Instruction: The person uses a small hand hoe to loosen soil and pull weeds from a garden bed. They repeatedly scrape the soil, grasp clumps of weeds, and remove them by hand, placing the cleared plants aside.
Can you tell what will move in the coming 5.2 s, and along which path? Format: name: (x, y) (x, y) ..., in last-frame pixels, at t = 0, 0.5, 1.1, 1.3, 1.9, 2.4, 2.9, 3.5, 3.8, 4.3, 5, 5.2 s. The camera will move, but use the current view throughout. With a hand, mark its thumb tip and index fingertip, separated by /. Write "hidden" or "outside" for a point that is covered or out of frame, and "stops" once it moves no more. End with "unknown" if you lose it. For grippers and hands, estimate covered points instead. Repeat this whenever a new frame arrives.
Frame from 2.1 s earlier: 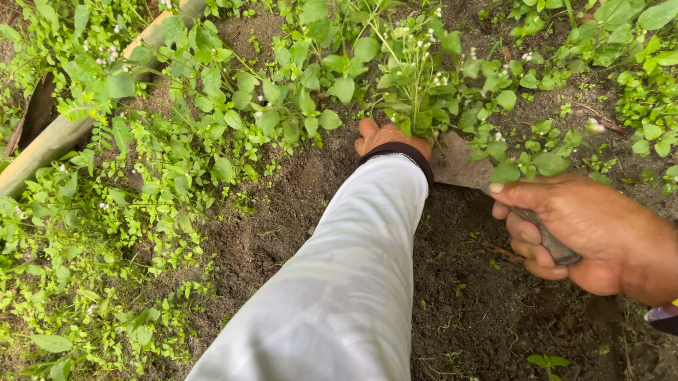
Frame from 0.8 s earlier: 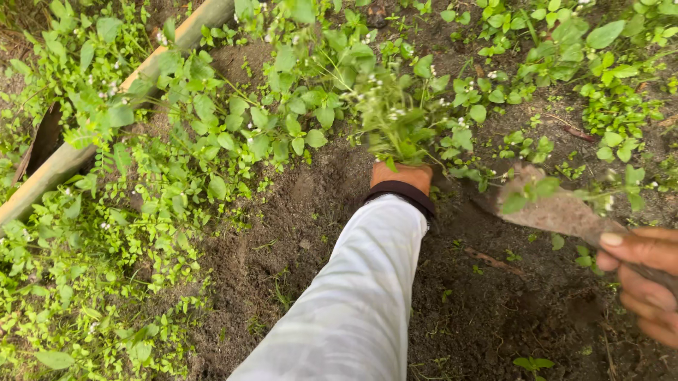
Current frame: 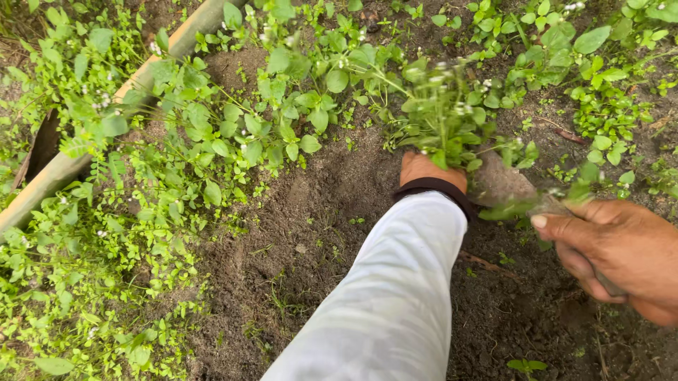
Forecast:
rusty flat-bladed hand hoe: (533, 201) (472, 207) (408, 207) (408, 201) (327, 210) (281, 232) (293, 255) (299, 211) (279, 233) (297, 224) (280, 257) (271, 246)
large white-flowered weed clump: (443, 119) (354, 155) (304, 184) (303, 185) (257, 212) (228, 218) (205, 225) (218, 226) (207, 225) (204, 228) (179, 243) (167, 245)
left hand: (449, 168)/(436, 152) (405, 166)/(396, 155) (352, 186)/(360, 177) (338, 196)/(352, 185) (259, 205)/(270, 193) (197, 221)/(224, 207) (206, 232)/(243, 232) (223, 213)/(249, 206) (207, 215)/(236, 221) (189, 220)/(222, 203) (160, 241)/(198, 221) (182, 263)/(186, 224)
right hand: (536, 216)/(544, 237) (496, 241)/(501, 236) (453, 251)/(464, 240) (444, 252)/(453, 234) (383, 250)/(394, 232) (330, 279)/(342, 251) (348, 290)/(351, 264) (349, 256)/(360, 232) (337, 266)/(337, 237) (358, 258)/(370, 235) (339, 286)/(337, 261) (326, 280)/(325, 251)

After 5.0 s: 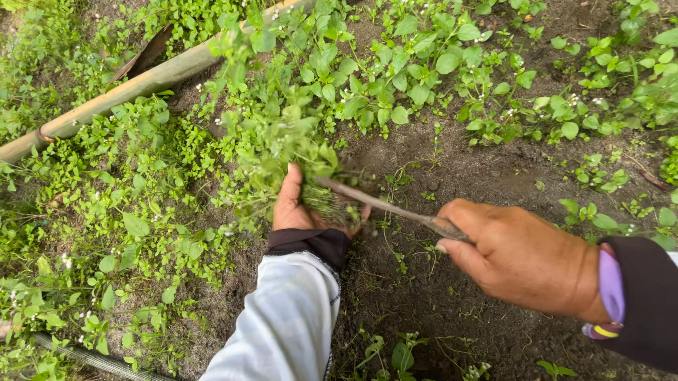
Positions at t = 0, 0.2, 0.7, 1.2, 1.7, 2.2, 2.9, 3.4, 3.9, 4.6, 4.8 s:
rusty flat-bladed hand hoe: (392, 208) (390, 196) (392, 186) (392, 204) (421, 185) (420, 190) (419, 203) stops
large white-flowered weed clump: (299, 169) (294, 166) (297, 167) (300, 161) (296, 169) (302, 169) (304, 161) (312, 167) stops
left hand: (289, 161)/(318, 158) (303, 185)/(312, 156) (318, 165)/(334, 158) (291, 160)/(305, 160) (294, 167)/(313, 156) (282, 158)/(312, 146) (273, 148)/(323, 139) (333, 153)/(351, 154) (324, 170)/(338, 168) (332, 180)/(342, 164) (329, 188)/(333, 181)
right hand: (442, 250)/(442, 230) (434, 240)/(437, 217) (437, 237)/(439, 207) (437, 245)/(443, 229) (448, 229)/(458, 225) (446, 233)/(454, 236) (440, 238)/(454, 249) (440, 238)/(458, 249) (441, 237)/(453, 243) (446, 241)/(460, 248) (446, 246)/(460, 247)

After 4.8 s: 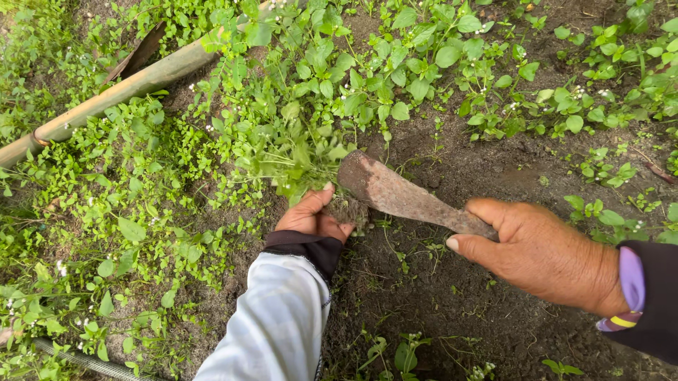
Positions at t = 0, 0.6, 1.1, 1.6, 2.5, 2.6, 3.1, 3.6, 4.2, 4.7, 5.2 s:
rusty flat-bladed hand hoe: (418, 202) (413, 216) (412, 210) (418, 212) (417, 213) (415, 213) (419, 220) (456, 196) (466, 193) (452, 200) (449, 184)
large white-flowered weed clump: (309, 169) (312, 175) (312, 174) (319, 178) (324, 174) (325, 174) (329, 174) (329, 178) (430, 315) stops
small bunch of thin weed sprigs: hidden hidden hidden hidden hidden hidden hidden hidden hidden (364, 160) (349, 151)
left hand: (328, 188)/(331, 179) (334, 184)/(344, 174) (331, 178)/(342, 172) (333, 179)/(345, 178) (333, 180)/(348, 181) (333, 182)/(346, 183) (329, 178)/(335, 185) (341, 215)/(348, 212) (361, 238)/(354, 239) (383, 172)/(340, 165) (348, 178)/(349, 170)
right hand: (448, 246)/(462, 247) (449, 253)/(468, 250) (458, 252)/(469, 243) (461, 252)/(471, 243) (464, 252)/(473, 242) (461, 252)/(468, 241) (462, 262)/(471, 244) (473, 235)/(485, 238) (476, 207)/(477, 224) (458, 209)/(467, 228) (460, 191)/(463, 213)

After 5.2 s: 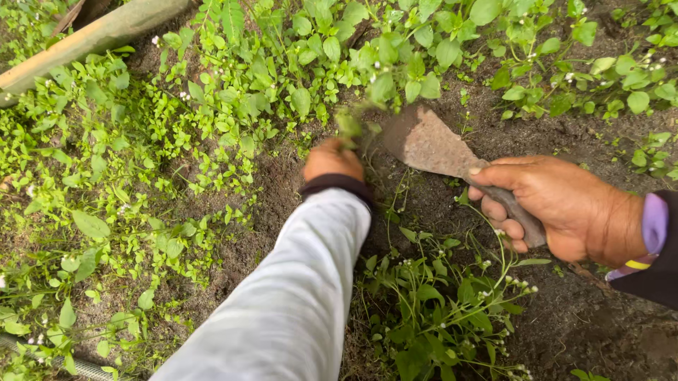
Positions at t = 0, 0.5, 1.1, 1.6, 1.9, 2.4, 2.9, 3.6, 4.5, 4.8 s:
rusty flat-bladed hand hoe: (464, 164) (413, 147) (405, 145) (406, 177) (395, 176) (377, 173) (374, 179) (382, 162) (376, 194) (378, 208)
small bunch of thin weed sprigs: (347, 125) (320, 89) (328, 87) (266, 135) (305, 122) (302, 120) (258, 147) (313, 117) (296, 151) (293, 167)
left hand: (346, 155)/(346, 146) (336, 113)/(319, 101) (338, 111)/(326, 105) (289, 153)/(281, 155) (337, 148)/(306, 129) (318, 142)/(306, 141) (278, 158)/(280, 166) (329, 139)/(312, 126) (312, 164)/(297, 160) (313, 180)/(309, 180)
right hand: (476, 173)/(478, 198) (415, 150)/(426, 174) (406, 161)/(429, 177) (413, 182)/(422, 203) (400, 183)/(411, 203) (378, 187)/(395, 203) (383, 192)/(399, 210) (386, 173)/(395, 188) (378, 216)/(395, 223) (388, 240)/(395, 238)

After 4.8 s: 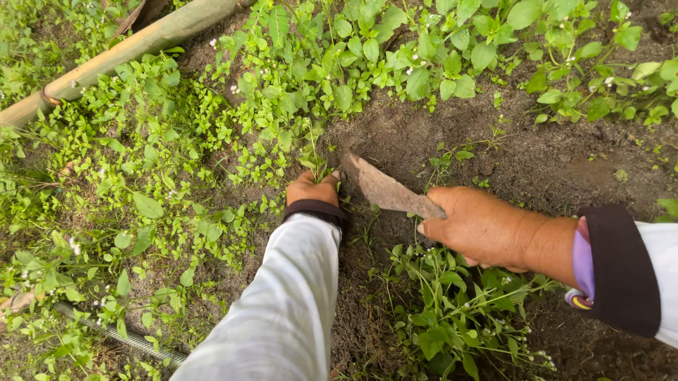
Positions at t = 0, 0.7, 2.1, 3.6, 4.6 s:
rusty flat-bladed hand hoe: (405, 199) (403, 206) (405, 208) (407, 211) (433, 204)
small bunch of thin weed sprigs: (317, 162) (322, 177) (325, 182) (363, 220) hidden
left hand: (336, 174)/(331, 175) (340, 187)/(331, 183) (341, 194)/(327, 188) (368, 247)/(348, 238) (262, 231)/(259, 229)
right hand: (416, 229)/(421, 228) (419, 234)/(437, 229) (428, 243)/(441, 229) (441, 226)/(445, 213) (475, 219)/(482, 210)

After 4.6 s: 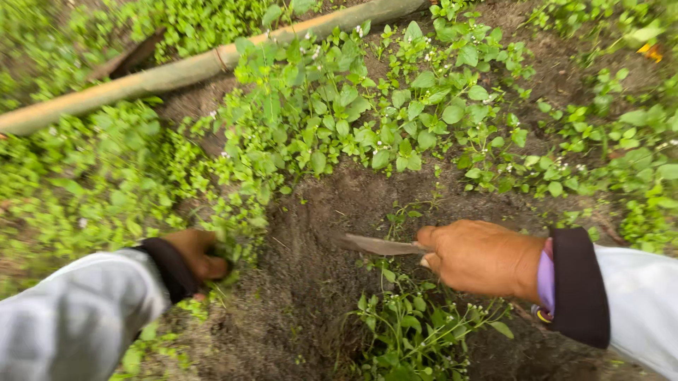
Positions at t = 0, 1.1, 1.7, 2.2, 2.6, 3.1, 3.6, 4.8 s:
rusty flat-bladed hand hoe: (394, 248) (331, 296) (330, 298) (341, 283) (336, 278) (326, 274) (332, 271) (345, 276)
tuft of small-leaved weeds: hidden (239, 239) (228, 237) (215, 292) stops
small leafy weed clump with roots: hidden hidden hidden (290, 217) (296, 222) (293, 215) (264, 213) (288, 221)
left hand: (222, 267)/(217, 264) (293, 262)/(295, 233) (284, 245)/(284, 249) (269, 227)/(251, 214) (299, 241)/(289, 210) (293, 228)/(293, 225) (265, 211)/(264, 221) (293, 214)/(297, 222)
right hand: (430, 263)/(434, 255) (337, 307)/(344, 329) (336, 313)/(345, 333) (344, 293)/(352, 315) (338, 288)/(345, 310) (327, 285)/(337, 307) (341, 292)/(358, 303) (349, 299)/(358, 312)

